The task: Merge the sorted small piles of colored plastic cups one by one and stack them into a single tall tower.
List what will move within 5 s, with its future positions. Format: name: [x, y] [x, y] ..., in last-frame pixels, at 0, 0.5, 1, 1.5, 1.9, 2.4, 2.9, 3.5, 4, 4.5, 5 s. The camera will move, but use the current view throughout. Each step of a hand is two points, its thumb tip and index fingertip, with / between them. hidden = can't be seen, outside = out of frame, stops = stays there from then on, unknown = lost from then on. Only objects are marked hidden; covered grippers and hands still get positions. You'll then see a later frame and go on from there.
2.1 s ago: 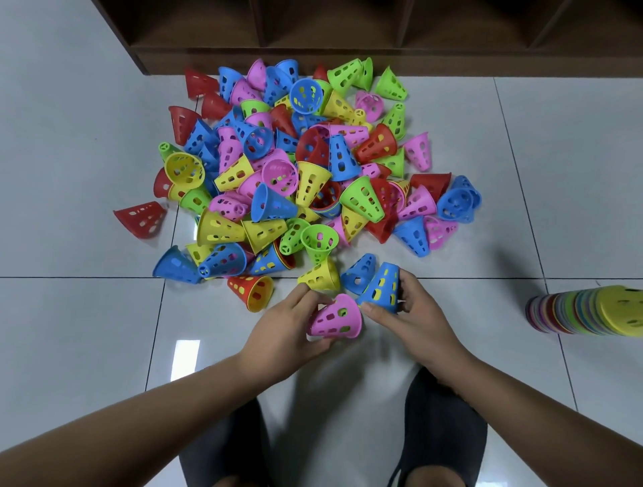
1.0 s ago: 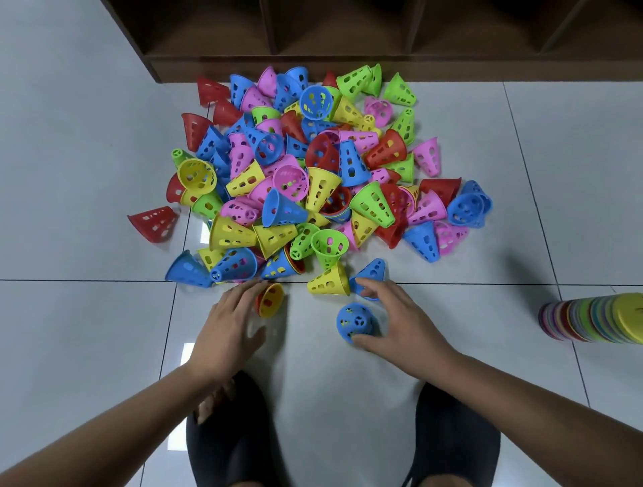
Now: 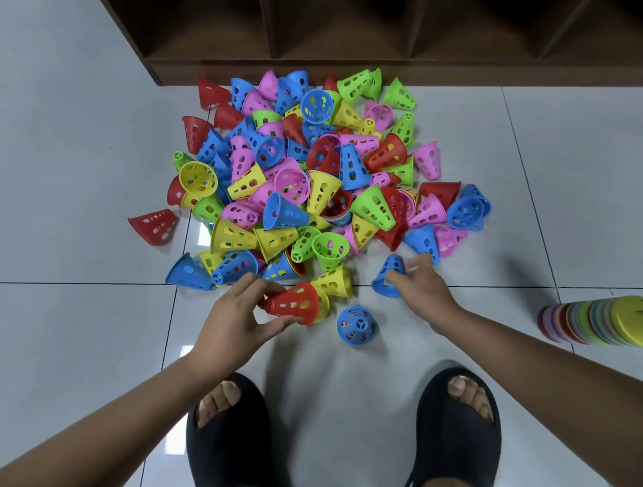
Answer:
red perforated cup: [294, 303] [350, 319] [353, 327] [353, 327] hidden hidden hidden hidden hidden hidden hidden
yellow perforated cup: [320, 304] [321, 325] [324, 325] [324, 325] [309, 325] [341, 304] [361, 328] [359, 331] hidden hidden hidden
blue perforated cup: [389, 276] [393, 289] [375, 296] [379, 301] [359, 326] [359, 326] hidden hidden hidden hidden hidden
blue perforated cup: [422, 241] [422, 241] [422, 241] [422, 241] [422, 241] [422, 241] [402, 280] [383, 298] [357, 327] stops
pink perforated cup: [449, 239] [449, 239] [449, 239] [449, 239] [449, 239] [449, 239] [449, 239] [449, 239] [449, 239] [458, 247] [440, 281]
blue perforated cup: [235, 267] [235, 267] [235, 267] [235, 267] [235, 267] [235, 267] [235, 267] [235, 267] [235, 267] [238, 269] [258, 284]
left hand: [294, 321]/[279, 293] [348, 333]/[339, 301] [339, 342]/[335, 306] [340, 334]/[339, 307] [311, 341]/[311, 315] [342, 316]/[334, 287] [360, 343]/[359, 314] [359, 349]/[357, 312] [282, 297]/[276, 276] [237, 291]/[230, 265] [256, 304]/[250, 279]
right hand: [390, 273]/[405, 268] [391, 290]/[399, 257] [373, 324]/[389, 261] [373, 332]/[392, 269] [382, 338]/[372, 300] [431, 254]/[420, 229] [419, 284]/[418, 283] [410, 295]/[398, 299] [390, 321]/[390, 321] [458, 254]/[457, 242] [432, 281]/[444, 275]

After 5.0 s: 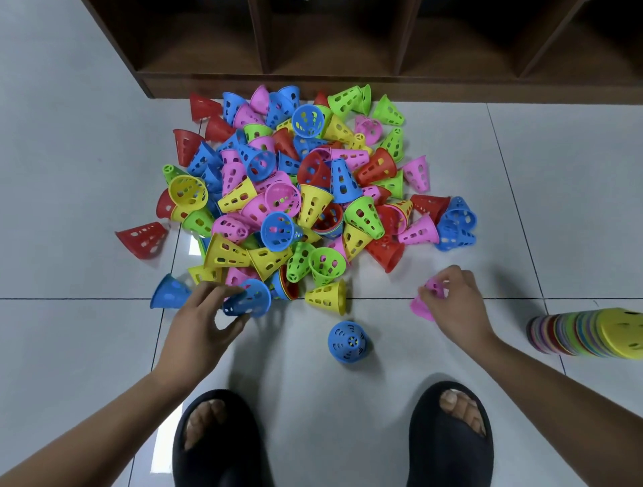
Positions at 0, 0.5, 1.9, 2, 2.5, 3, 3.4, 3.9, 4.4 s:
pink perforated cup: [429, 299] [411, 326] hidden hidden hidden hidden hidden hidden hidden
blue perforated cup: [248, 299] [289, 332] [334, 342] [330, 341] [327, 339] [327, 339] [327, 339] hidden hidden
yellow perforated cup: [328, 297] [328, 297] [328, 297] [328, 297] [324, 298] [347, 305] [342, 311] [339, 345] hidden
blue perforated cup: [170, 293] [170, 293] [170, 293] [170, 293] [180, 310] [179, 308] [218, 306] [316, 331] [326, 346]
green perforated cup: [327, 265] [327, 265] [327, 265] [327, 265] [327, 265] [327, 265] [327, 265] [327, 265] [349, 311]
left hand: [246, 320]/[240, 294] [287, 348]/[283, 322] [332, 359]/[331, 326] [323, 361]/[324, 325] [193, 328]/[195, 303] [180, 331]/[178, 300] [232, 319]/[230, 290] [319, 342]/[311, 312] [296, 341]/[293, 314]
right hand: [422, 294]/[435, 288] [401, 313]/[413, 297] [365, 338]/[352, 333] [365, 329]/[351, 319] [347, 316]/[328, 305] [367, 311]/[360, 305] [366, 322]/[368, 300] [356, 347]/[355, 335] [376, 330]/[366, 315]

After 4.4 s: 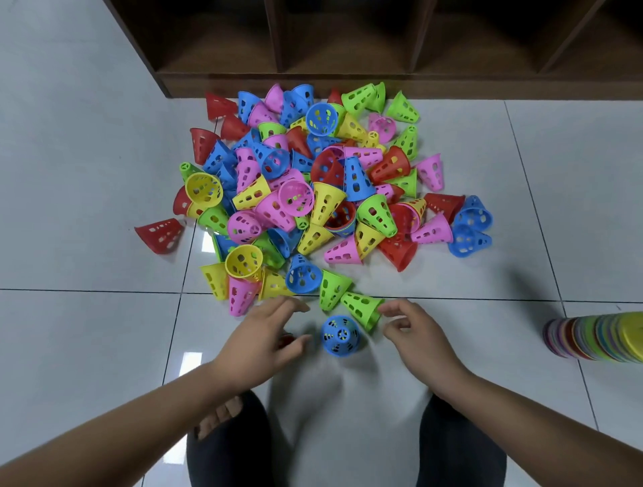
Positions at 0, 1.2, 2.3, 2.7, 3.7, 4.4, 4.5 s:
green perforated cup: [362, 308] [336, 325] hidden hidden hidden hidden hidden
green perforated cup: [334, 288] [334, 288] [342, 292] [350, 292] [358, 341] hidden hidden
blue perforated cup: hidden [281, 285] [339, 334] [339, 334] hidden hidden hidden
yellow perforated cup: hidden [266, 353] [272, 360] [276, 345] [329, 328] [336, 306] [336, 306]
left hand: [308, 337]/[306, 311] [289, 290]/[274, 256] [276, 380]/[282, 346] [281, 362]/[279, 329] [338, 347]/[325, 301] [290, 348]/[286, 316] [289, 347]/[286, 317]
right hand: [388, 329]/[378, 314] [360, 335]/[363, 319] [373, 314]/[350, 303] [375, 309]/[360, 295] [367, 351]/[366, 340] [348, 345]/[352, 311] [352, 334]/[355, 300]

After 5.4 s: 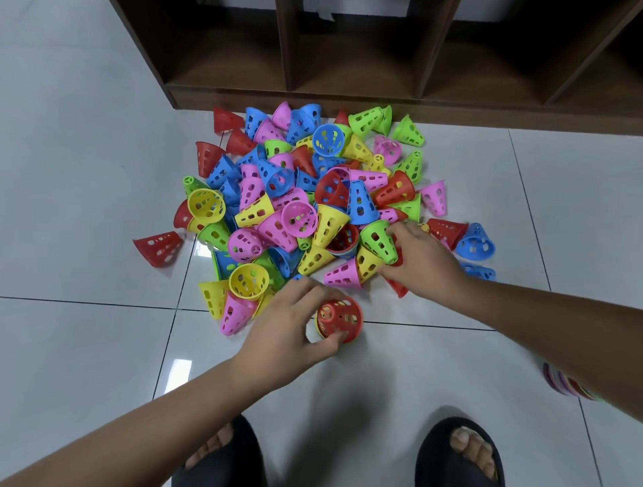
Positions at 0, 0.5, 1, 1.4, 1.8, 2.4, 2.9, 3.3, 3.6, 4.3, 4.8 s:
green perforated cup: [379, 241] [383, 236] [347, 298] [332, 316] [332, 316] [332, 316] [332, 316] hidden hidden hidden hidden
yellow perforated cup: [248, 282] [248, 282] [248, 282] [253, 278] [262, 264] [318, 281] [325, 312] hidden hidden hidden hidden
yellow perforated cup: [367, 265] [367, 265] [367, 265] [367, 265] [365, 263] [382, 265] [351, 301] [334, 318] stops
red perforated cup: [398, 284] [398, 284] [398, 284] [398, 284] [398, 284] [398, 284] [398, 284] [398, 284] [398, 284] [384, 312] [375, 290]
yellow perforated cup: [264, 304] [264, 304] [264, 304] [264, 304] [264, 304] [264, 304] [264, 304] [264, 304] [279, 307] [274, 315] [276, 296]
left hand: [341, 332]/[339, 298] [342, 338]/[338, 302] [262, 310]/[259, 283] [254, 304]/[251, 293] [252, 280]/[251, 275] [285, 287]/[296, 291] [300, 307]/[309, 317] [293, 316]/[293, 309] [280, 321]/[276, 300] [256, 339]/[273, 302] [285, 309]/[275, 283]
right hand: [377, 271]/[389, 235] [395, 247]/[404, 236] [369, 302]/[373, 291] [379, 293]/[378, 283] [380, 281]/[368, 269] [407, 272]/[410, 263] [375, 303]/[369, 291] [374, 309]/[376, 303] [378, 305]/[372, 281] [379, 333]/[388, 307] [363, 318]/[377, 270]

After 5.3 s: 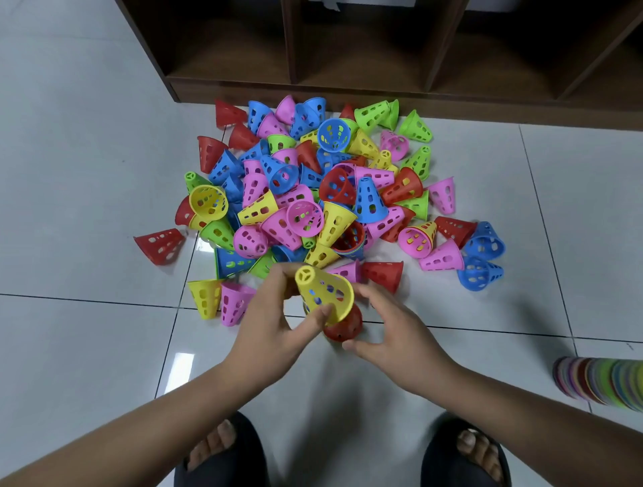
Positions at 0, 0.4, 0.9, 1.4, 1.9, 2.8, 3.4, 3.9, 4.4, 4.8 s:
yellow perforated cup: [325, 292] [336, 321] [336, 321] [336, 321] [336, 321] hidden hidden hidden hidden hidden
red perforated cup: [383, 274] [383, 274] [385, 277] [384, 294] [345, 311] hidden hidden hidden hidden hidden
pink perforated cup: [235, 302] [235, 302] [236, 303] [258, 322] [287, 310] [330, 325] stops
pink perforated cup: [346, 271] [346, 271] [346, 271] [346, 271] [346, 271] [341, 278] [360, 299] [384, 311] [389, 323] [370, 293]
yellow perforated cup: [205, 297] [205, 297] [205, 297] [205, 297] [205, 297] [227, 296] [246, 316] [266, 302] [261, 315] [254, 314]
left hand: [329, 303]/[313, 279] [322, 331]/[312, 292] [243, 317]/[235, 292] [271, 338]/[260, 303] [298, 329]/[283, 283] [255, 306]/[246, 286] [241, 315]/[232, 313] [263, 338]/[264, 296] [253, 336]/[260, 299] [252, 332]/[253, 297]
right hand: [345, 344]/[346, 287] [389, 314]/[378, 283] [396, 301]/[394, 269] [381, 311]/[391, 292] [344, 328]/[353, 293] [368, 307]/[353, 284] [374, 311]/[375, 299] [401, 331]/[392, 288] [403, 340]/[397, 320] [362, 306]/[374, 288]

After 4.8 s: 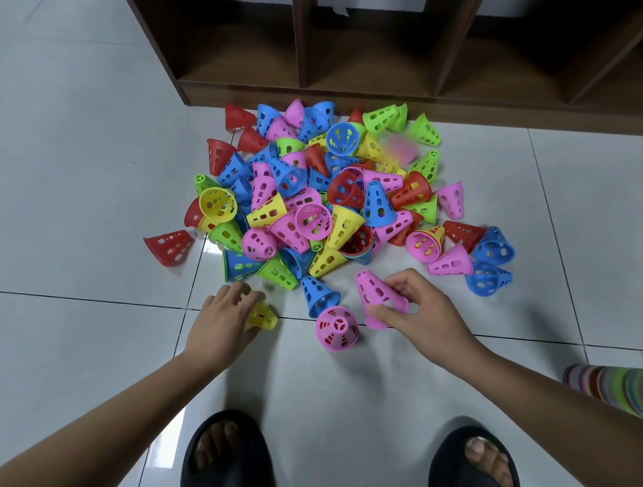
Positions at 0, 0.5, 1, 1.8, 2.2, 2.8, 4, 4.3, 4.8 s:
pink perforated cup: [380, 297] [328, 328] [348, 339] hidden hidden hidden hidden hidden hidden
yellow perforated cup: [261, 316] [273, 295] [330, 320] [338, 329] [338, 329] [338, 329] hidden hidden hidden
blue perforated cup: [320, 296] [320, 296] [320, 296] [320, 299] [322, 302] [299, 311] [356, 334] [356, 334] hidden
blue cup with nested cups inside: [361, 249] [361, 249] [361, 249] [378, 281] [387, 286] [385, 290] [351, 284] [333, 298] [341, 321]
left hand: [259, 334]/[260, 300] [283, 295]/[272, 289] [332, 328]/[329, 299] [306, 315]/[316, 283] [297, 324]/[320, 284] [302, 330]/[292, 304] [328, 316]/[331, 277] [325, 297]/[321, 277] [342, 330]/[338, 301]
right hand: [371, 310]/[383, 292] [349, 328]/[353, 309] [383, 307]/[371, 290] [399, 298]/[393, 294] [383, 298]/[400, 278] [389, 314]/[396, 286] [354, 321]/[363, 286] [330, 338]/[343, 290] [340, 353]/[342, 296]

